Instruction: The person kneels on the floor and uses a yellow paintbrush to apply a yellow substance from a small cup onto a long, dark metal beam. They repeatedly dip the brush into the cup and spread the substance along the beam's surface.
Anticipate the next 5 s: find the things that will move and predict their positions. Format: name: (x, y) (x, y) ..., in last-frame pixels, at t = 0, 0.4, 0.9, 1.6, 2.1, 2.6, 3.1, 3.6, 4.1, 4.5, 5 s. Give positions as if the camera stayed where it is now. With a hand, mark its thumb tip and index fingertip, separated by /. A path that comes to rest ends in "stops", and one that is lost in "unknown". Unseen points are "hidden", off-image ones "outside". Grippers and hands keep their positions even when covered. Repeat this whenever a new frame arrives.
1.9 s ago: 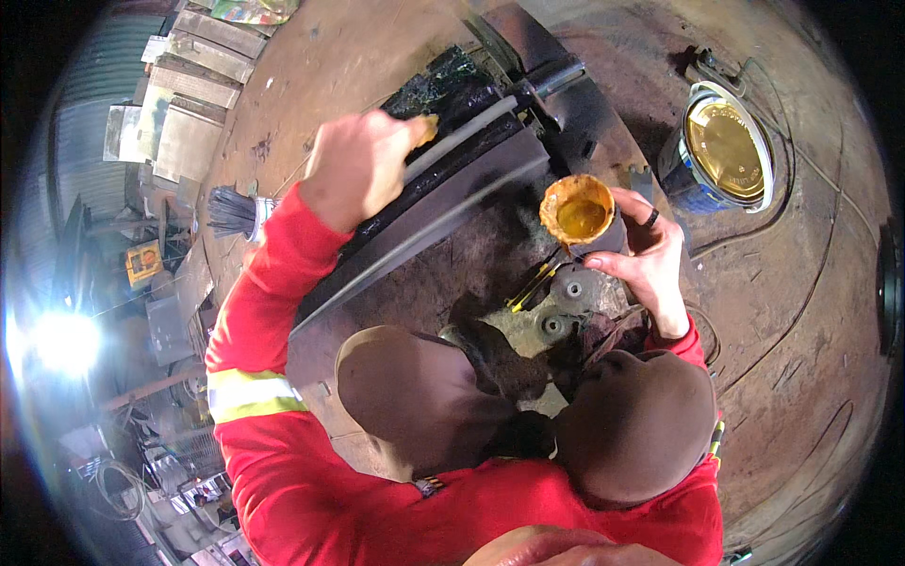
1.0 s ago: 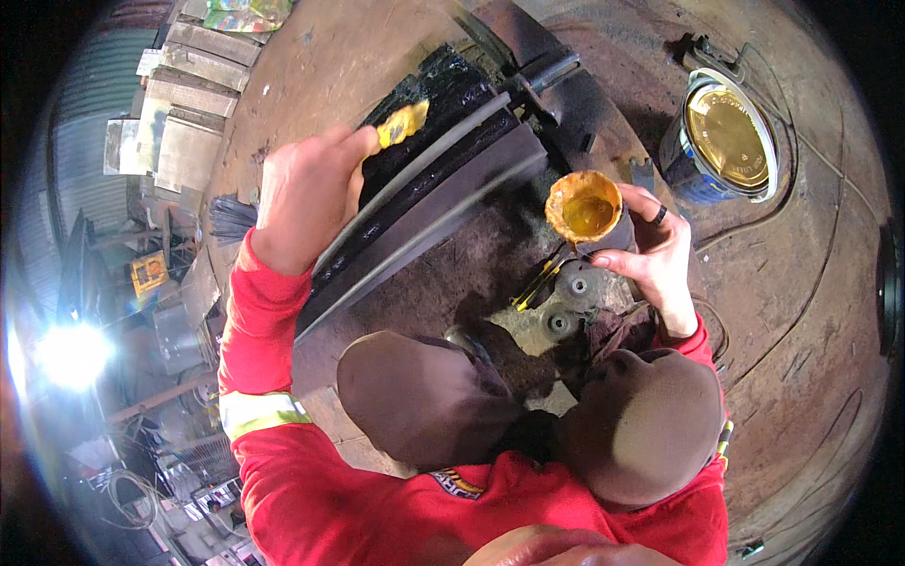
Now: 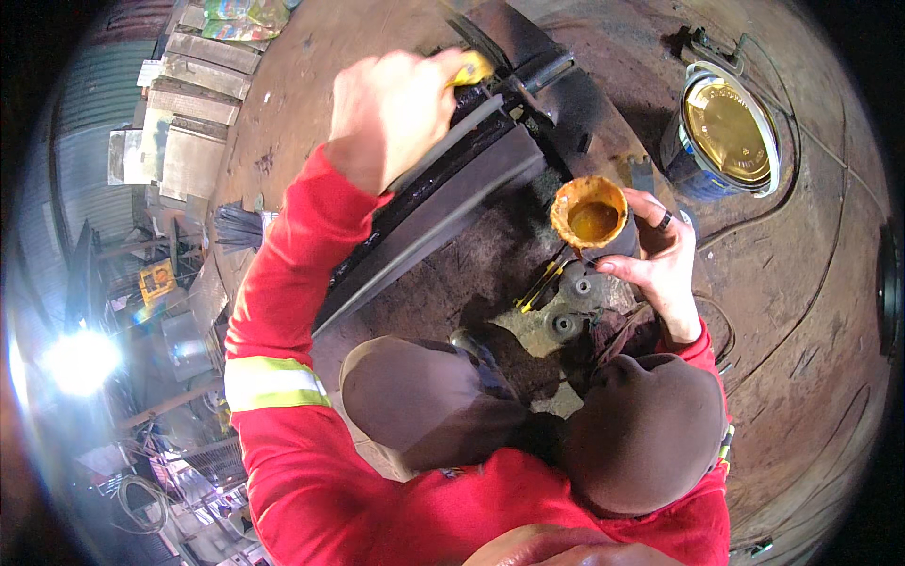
yellow paintbrush: (468, 69) (407, 96) (423, 81) (360, 140) (391, 145) (317, 225) (368, 161) (330, 217) (401, 128) (327, 227) (400, 122)
small gray cup with yellow-coated rim: (595, 221) (591, 223) (599, 214) (594, 221) (598, 227) (617, 220) (615, 219) (688, 120) (693, 8) (620, 33) (639, 63)
left hand: (442, 88)/(443, 77) (366, 131)/(370, 124) (390, 123)/(388, 115) (325, 185)/(325, 175) (375, 164)/(375, 151) (304, 234)/(306, 224) (363, 191)/(355, 192) (338, 251)/(329, 248) (421, 159)/(409, 163) (343, 247)/(331, 251) (400, 151)/(390, 156)
right hand: (594, 271)/(609, 196) (593, 274)/(605, 199) (600, 264)/(614, 193) (596, 273)/(610, 196) (598, 281)/(613, 203) (617, 269)/(630, 198) (615, 267)/(626, 199) (698, 167)/(695, 97) (744, 101)/outside (657, 87)/(634, 16) (662, 107)/(644, 47)

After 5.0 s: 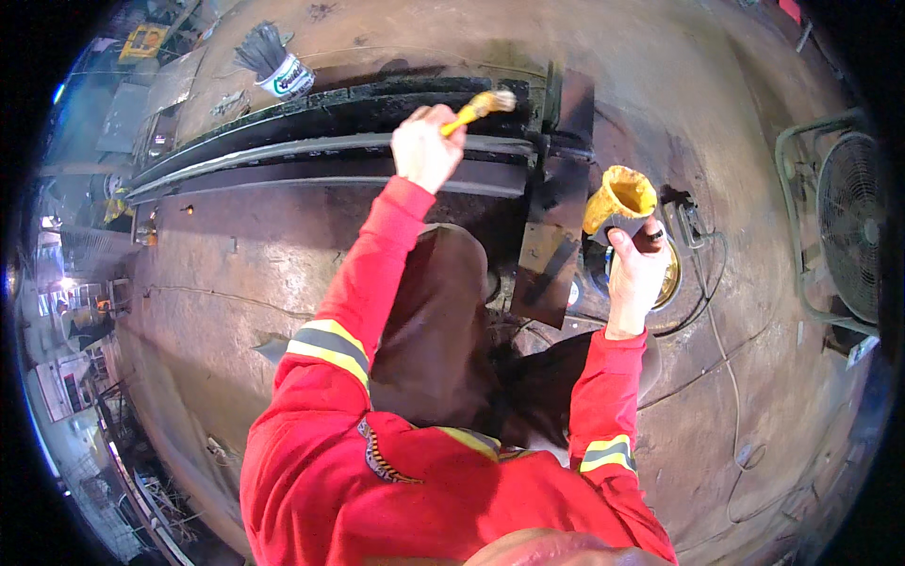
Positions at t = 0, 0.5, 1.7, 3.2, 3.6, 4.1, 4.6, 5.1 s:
yellow paintbrush: (474, 110) (514, 117) (315, 118) (134, 196) (135, 181) (149, 155) (188, 164) (205, 153)
small gray cup with yellow-coated rim: (619, 204) (637, 205) (601, 183) (198, 182) (178, 159) (195, 135) (218, 155) (224, 140)
left hand: (457, 125)/(450, 124) (487, 129)/(489, 121) (314, 135)/(306, 135) (139, 205)/(132, 199) (143, 199)/(139, 190) (153, 177)/(148, 175) (188, 165)/(184, 162) (201, 163)/(201, 160)
right hand: (608, 231)/(632, 198) (624, 235)/(647, 208) (633, 215)/(619, 163) (207, 204)/(190, 156) (189, 184)/(172, 140) (201, 159)/(190, 123) (223, 169)/(217, 135) (227, 162)/(227, 126)

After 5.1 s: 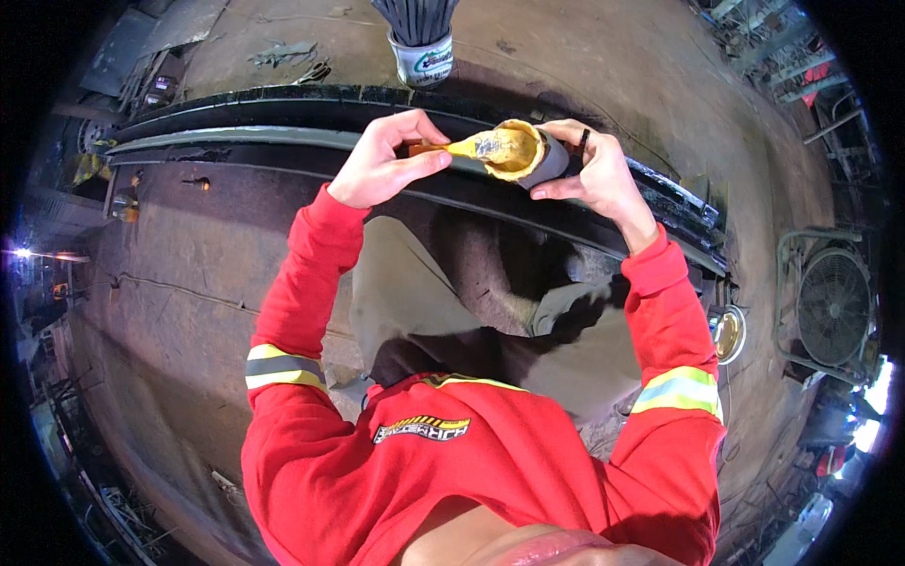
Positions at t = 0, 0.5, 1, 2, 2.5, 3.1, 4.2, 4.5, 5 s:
yellow paintbrush: (467, 147) (448, 143) (411, 119) (407, 143) (438, 140) (453, 144) (407, 132) (539, 173) (426, 141)
small gray cup with yellow-coated rim: (526, 153) (533, 149) (545, 141) (618, 93) (611, 89) (614, 89) (641, 67) (638, 73) (658, 88)
left hand: (448, 159)/(441, 152) (432, 162)/(424, 147) (385, 133)/(378, 116) (409, 165)/(398, 161) (428, 156)/(420, 152) (434, 166)/(425, 163) (412, 153)/(403, 151) (521, 189)/(513, 181) (442, 164)/(430, 160)
right hand: (535, 194)/(534, 134) (541, 189)/(541, 128) (550, 179)/(556, 117) (609, 123)/(628, 89) (603, 118)/(622, 80) (604, 120)/(624, 81) (618, 101)/(646, 70) (619, 102)/(641, 74) (640, 116)/(662, 84)

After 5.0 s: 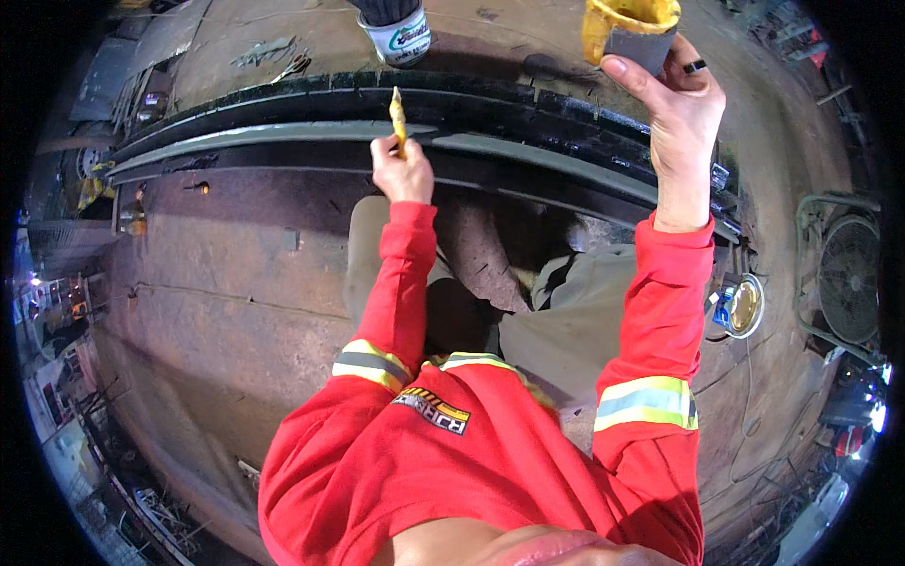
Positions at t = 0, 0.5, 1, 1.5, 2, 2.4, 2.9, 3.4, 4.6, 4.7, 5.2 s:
yellow paintbrush: (399, 120) (526, 137) (446, 128) (438, 137) (483, 114) (504, 110) (481, 125) hidden (510, 128) (490, 121) (460, 110)
small gray cup with yellow-coated rim: (631, 31) (633, 36) (622, 63) (592, 120) (575, 100) (568, 104) (596, 99) (606, 83) (553, 120) (545, 125) (549, 114)
left hand: (418, 142)/(406, 139) (515, 158)/(507, 147) (451, 148)/(444, 143) (308, 179)/(349, 118) (378, 116)/(451, 87) (421, 105)/(472, 82) (379, 139)/(433, 92) (510, 166)/(516, 148) (483, 129)/(489, 112) (475, 127)/(479, 111) (439, 135)/(439, 113)
right hand: (612, 65)/(636, 27) (613, 67)/(636, 28) (606, 130)/(618, 34) (608, 173)/(585, 66) (585, 148)/(574, 60) (583, 150)/(572, 61) (597, 154)/(586, 53) (590, 154)/(578, 54) (573, 157)/(556, 79) (571, 159)/(554, 82) (571, 156)/(558, 74)

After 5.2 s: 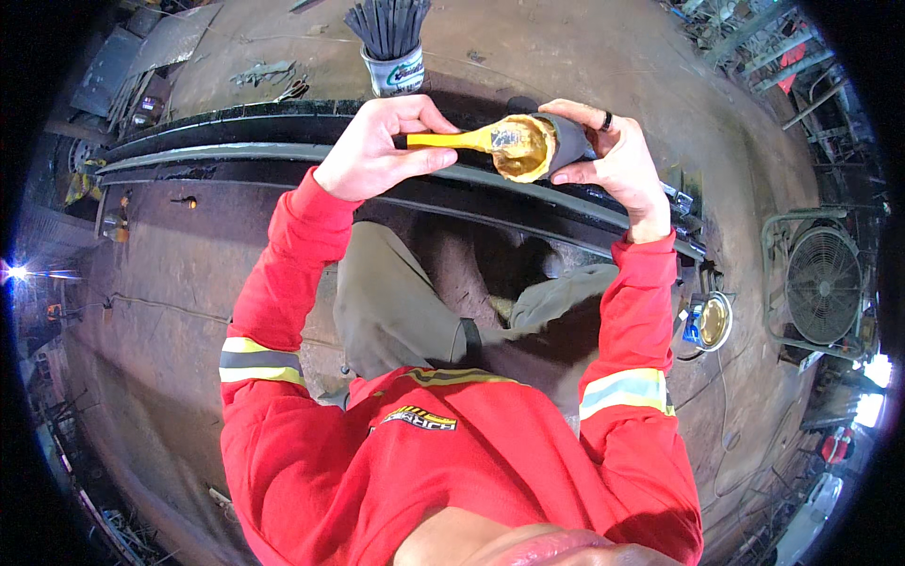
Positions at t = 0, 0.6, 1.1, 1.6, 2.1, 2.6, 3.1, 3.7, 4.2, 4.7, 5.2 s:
yellow paintbrush: (467, 140) (457, 134) (469, 82) (486, 21) (469, 85) (472, 170) (504, 164) (458, 166) (486, 171) (514, 176) (522, 181)
small gray cup with yellow-coated rim: (539, 147) (546, 133) (556, 106) (560, 90) (617, 77) (643, 100) (645, 99) (643, 107) hidden hidden hidden
left hand: (448, 160)/(449, 142) (432, 158)/(431, 145) (424, 113)/(428, 108) (437, 53)/(441, 43) (433, 118)/(448, 120) (454, 194)/(456, 194) (510, 178)/(507, 184) (452, 191)/(450, 190) (472, 188)/(467, 185) (500, 177)/(501, 179) (511, 187)/(513, 188)
right hand: (556, 183)/(547, 114) (561, 169)/(560, 105) (566, 141)/(575, 90) (562, 121)/(576, 81) (614, 102)/(628, 83) (647, 93)/(662, 75) (651, 91)/(666, 71) (660, 95)/(675, 76) (665, 93)/(677, 76) (673, 91)/(682, 74) (690, 98)/(697, 81)

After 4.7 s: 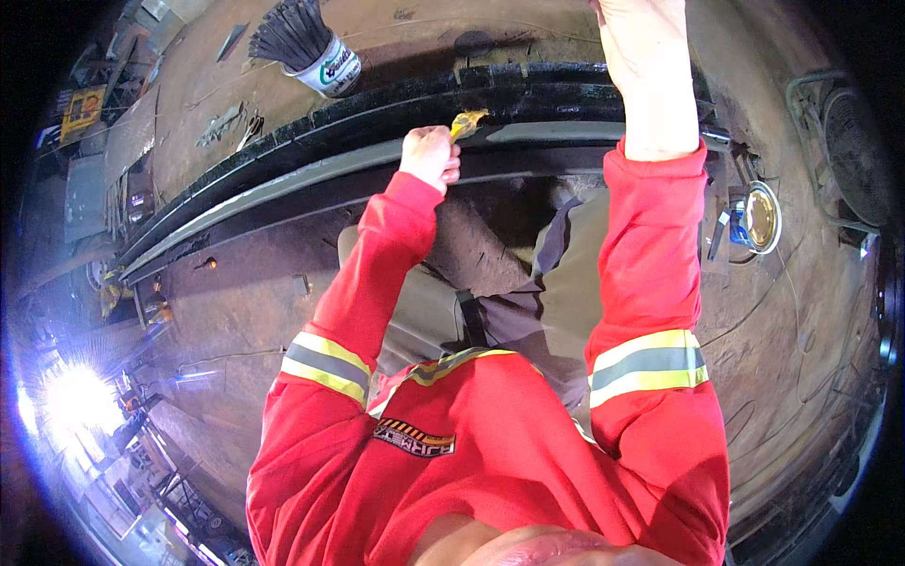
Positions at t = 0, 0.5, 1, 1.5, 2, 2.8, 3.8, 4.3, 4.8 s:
yellow paintbrush: (462, 127) (470, 131) (481, 123) (450, 100) (436, 97) (461, 113) (433, 122) (344, 122) (323, 125)
left hand: (448, 135)/(449, 137) (461, 141)/(462, 143) (471, 139)/(462, 133) (437, 116)/(429, 113) (429, 114)/(422, 112) (441, 134)/(437, 127) (426, 139)/(414, 141) (347, 127)/(333, 126) (300, 131)/(287, 129)

